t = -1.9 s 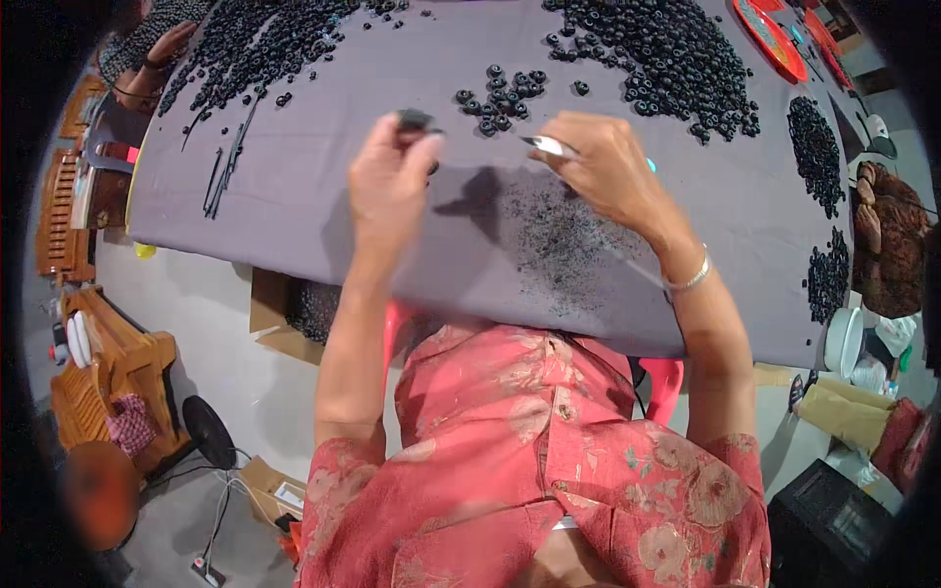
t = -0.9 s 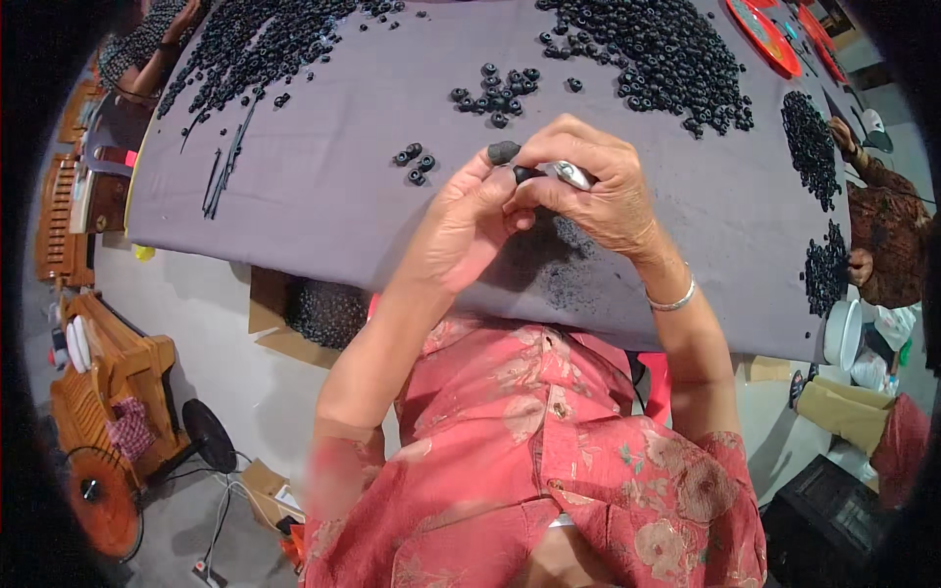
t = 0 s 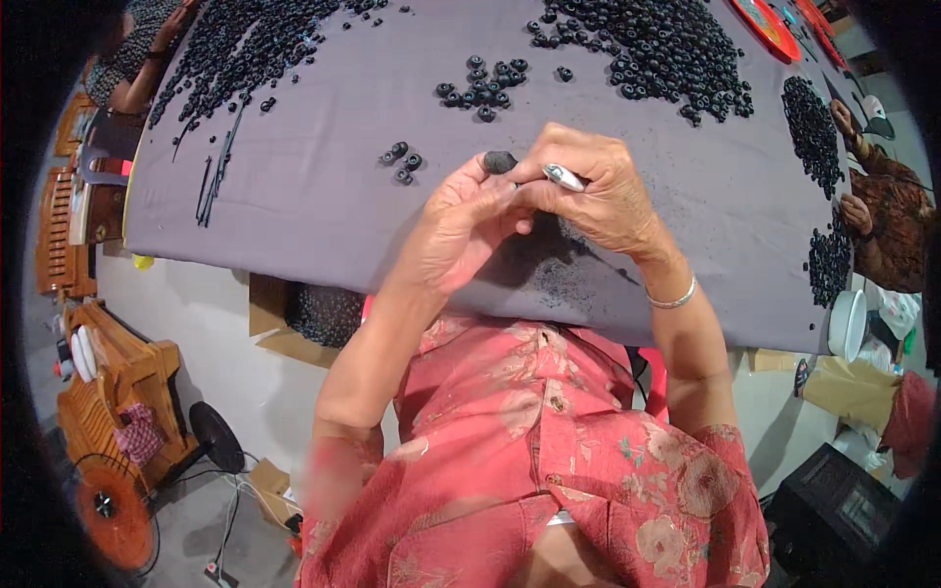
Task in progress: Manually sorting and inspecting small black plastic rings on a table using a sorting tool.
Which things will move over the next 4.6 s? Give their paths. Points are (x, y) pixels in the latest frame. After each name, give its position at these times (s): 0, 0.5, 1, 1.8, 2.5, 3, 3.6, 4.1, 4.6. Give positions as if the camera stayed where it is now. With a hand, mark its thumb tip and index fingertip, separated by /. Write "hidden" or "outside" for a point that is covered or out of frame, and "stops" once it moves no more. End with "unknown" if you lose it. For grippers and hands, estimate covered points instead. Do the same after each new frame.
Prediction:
small metal knife with turquoise handle: (566, 178) (544, 176) (561, 175) (560, 150) (538, 128) (516, 142) (558, 173) stops
small black plastic ring: (519, 185) (498, 166) (498, 169) (514, 176) (483, 160) (458, 148) (486, 161) (486, 162) (490, 168)
left hand: (506, 180)/(513, 163) (479, 166)/(487, 160) (483, 168)/(488, 160) (499, 175)/(497, 165) (439, 146)/(437, 134) (439, 144)/(442, 143) (465, 160)/(472, 156) (468, 161)/(473, 157) (471, 165)/(483, 159)
right hand: (519, 198)/(515, 179) (527, 185)/(522, 155) (522, 190)/(520, 161) (543, 155)/(537, 133) (524, 130)/(519, 126) (500, 162)/(495, 136) (511, 183)/(507, 157) (512, 181)/(505, 154) (518, 177)/(510, 158)

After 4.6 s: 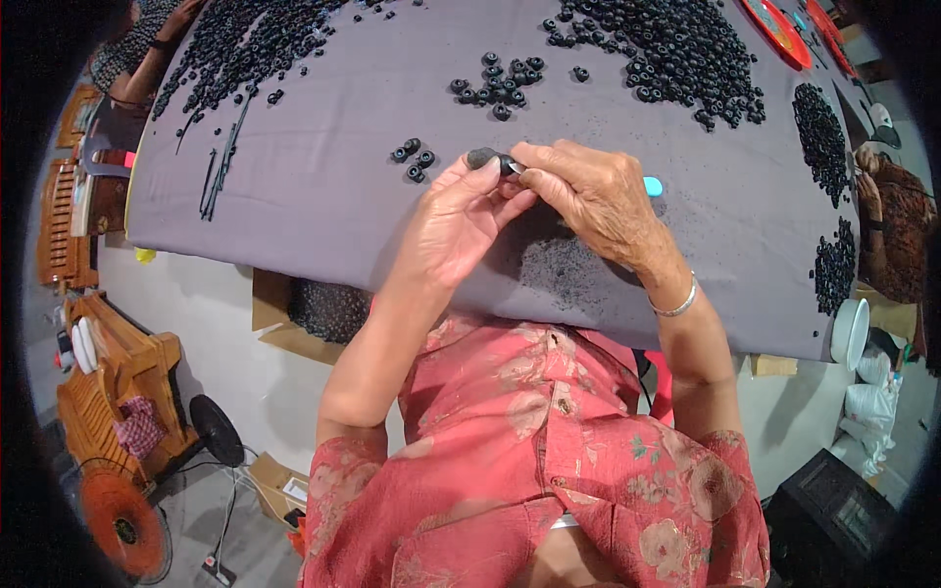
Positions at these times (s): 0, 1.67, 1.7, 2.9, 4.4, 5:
small metal knife with turquoise handle: (576, 178) (542, 160) (544, 156) (566, 111) (593, 157) (589, 177)
small black plastic ring: (506, 165) (493, 180) (481, 176) hidden hidden hidden
left hand: (487, 161)/(498, 155) (484, 175)/(485, 146) (474, 168)/(475, 145) (399, 135)/(393, 127) (516, 155)/(523, 147) (508, 161)/(510, 150)
right hand: (534, 175)/(526, 155) (519, 177)/(528, 171) (521, 168)/(530, 162) (522, 104)/(530, 99) (564, 171)/(561, 143) (549, 188)/(549, 162)

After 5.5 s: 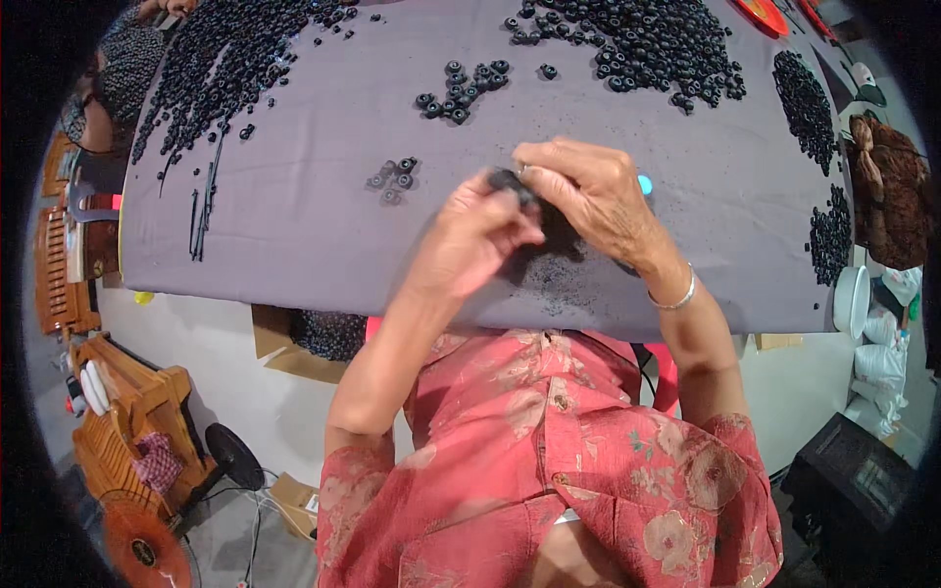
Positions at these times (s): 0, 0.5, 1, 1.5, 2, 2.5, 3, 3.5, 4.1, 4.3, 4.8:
small metal knife with turquoise handle: (573, 175) (562, 205) (514, 111) (558, 110) (574, 154) (535, 165) (534, 183) (655, 116) (560, 177) (567, 173) (567, 169)
small black plastic ring: hidden hidden hidden hidden hidden hidden hidden hidden (518, 177) (516, 178) (492, 160)
left hand: (504, 189)/(511, 177) (512, 205)/(522, 184) (367, 157)/(360, 151) (384, 153)/(374, 145) (518, 153)/(524, 127) (479, 162)/(484, 142) (491, 175)/(487, 151) (483, 173)/(484, 156) (502, 173)/(500, 160) (503, 177)/(503, 162) (472, 162)/(473, 146)
right hand: (532, 177)/(523, 160) (525, 218)/(516, 201) (461, 118)/(464, 104) (505, 113)/(507, 100) (543, 157)/(543, 136) (500, 175)/(509, 159) (507, 193)/(513, 178) (611, 92)/(628, 73) (519, 190)/(517, 164) (525, 188)/(524, 171) (517, 186)/(515, 152)

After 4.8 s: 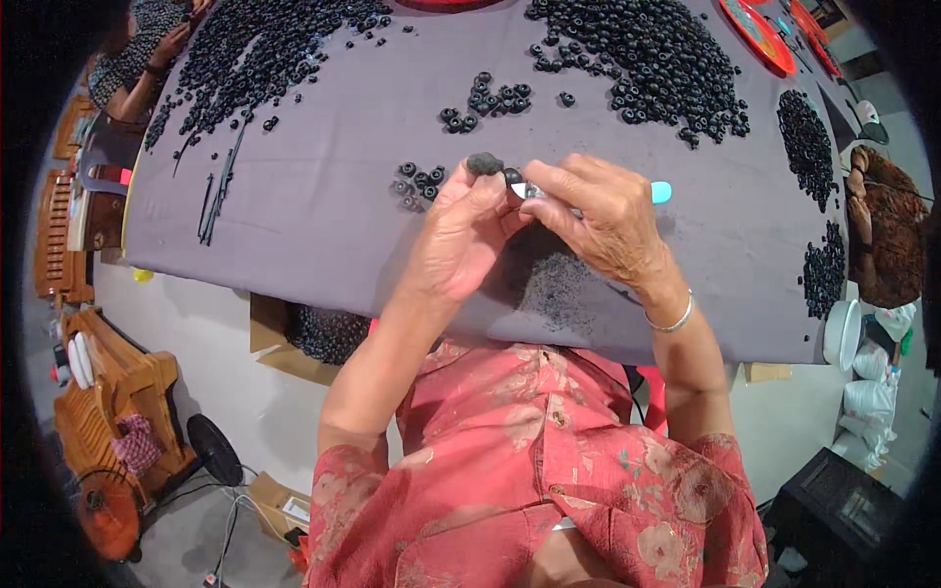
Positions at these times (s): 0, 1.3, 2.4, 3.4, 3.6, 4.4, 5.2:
small metal knife with turquoise handle: (581, 191) (565, 195) (525, 128) (565, 210) (567, 217) (582, 199) (592, 195)
small black plastic ring: hidden hidden hidden (539, 207) (535, 217) (520, 188) (525, 183)
left hand: (493, 177)/(495, 162) (515, 187)/(507, 169) (406, 161)/(392, 145) (530, 200)/(528, 178) (531, 209)/(532, 189) (506, 182)/(511, 174) (508, 180)/(511, 173)
right hand: (532, 204)/(534, 171) (546, 198)/(543, 172) (485, 135)/(486, 125) (539, 214)/(538, 191) (537, 227)/(539, 209) (545, 212)/(542, 180) (543, 201)/(541, 175)

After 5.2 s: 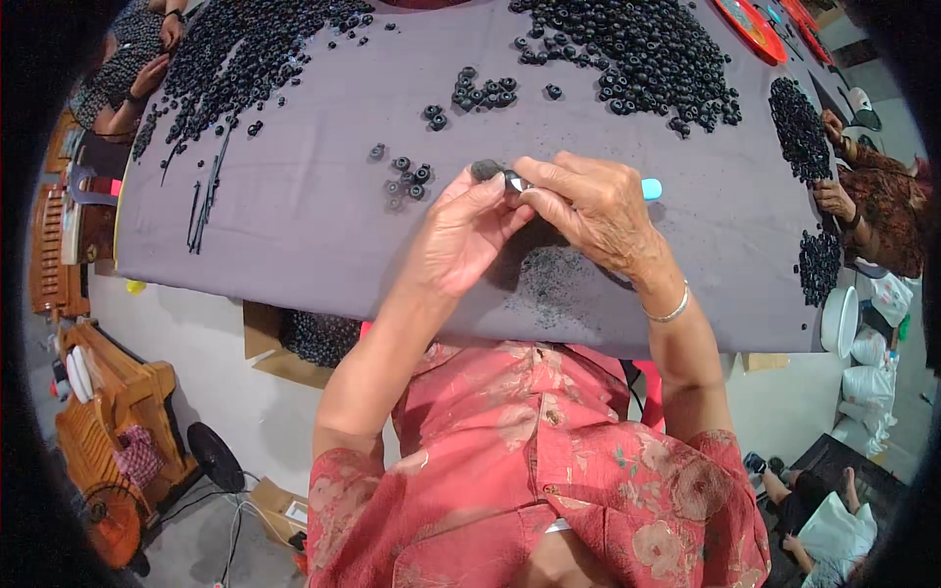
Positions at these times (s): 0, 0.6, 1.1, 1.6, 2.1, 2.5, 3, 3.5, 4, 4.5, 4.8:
small metal knife with turquoise handle: (579, 187) (579, 186) (562, 194) (544, 160) (487, 116) (538, 175) (571, 196) (590, 207) (558, 187) (569, 194) (568, 194)
small black plastic ring: (510, 178) (515, 186) (529, 194) hidden hidden hidden hidden hidden hidden hidden hidden
small black plastic ring: hidden hidden hidden hidden hidden hidden (541, 196) (548, 211) (507, 184) (503, 188) (500, 191)
left hand: (493, 175)/(496, 168) (503, 180)/(504, 170) (510, 182)/(515, 171) (496, 193)/(493, 172) (388, 171)/(375, 163) (507, 174)/(503, 166) (538, 192)/(529, 178) (541, 204)/(542, 186) (491, 180)/(495, 167) unknown
right hand: (529, 195)/(527, 169) (536, 190)/(529, 168) (528, 205)/(528, 177) (519, 167)/(531, 166) (443, 122)/(452, 112) (513, 180)/(513, 162) (550, 201)/(545, 187) (552, 217)/(556, 206) (536, 194)/(536, 161) (521, 210)/(520, 182) (520, 208)/(518, 183)

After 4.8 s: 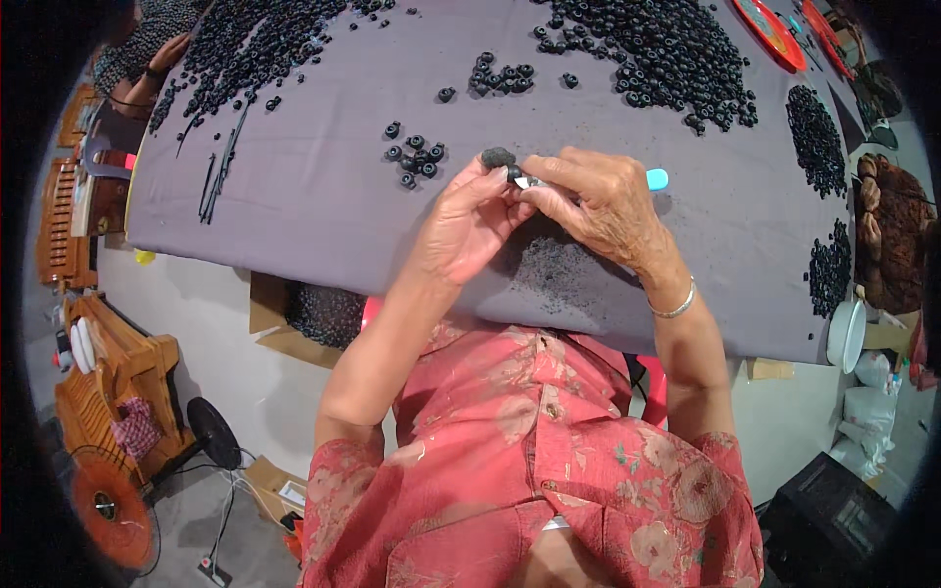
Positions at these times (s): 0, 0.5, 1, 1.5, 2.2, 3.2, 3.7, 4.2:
small metal knife with turquoise handle: (582, 181) (581, 179) (585, 178) (527, 118) (533, 127) (579, 191) (581, 184) (576, 182)
small black plastic ring: (515, 173) (514, 172) (535, 187) hidden hidden hidden hidden hidden
small black plastic ring: hidden hidden hidden hidden (492, 136) (545, 194) (535, 197) (527, 184)
left hand: (499, 168)/(505, 160) (504, 167)/(510, 159) (519, 178)/(529, 169) (458, 188)/(456, 174) (429, 152)/(432, 146) (528, 186)/(533, 170) (528, 189)/(528, 173) (514, 176)/(518, 165)
right hand: (534, 192)/(532, 167) (538, 171)/(537, 153) (554, 191)/(548, 170) (511, 125)/(511, 124) (501, 144)/(491, 124) (547, 201)/(546, 180) (541, 193)/(542, 189) (551, 190)/(552, 168)

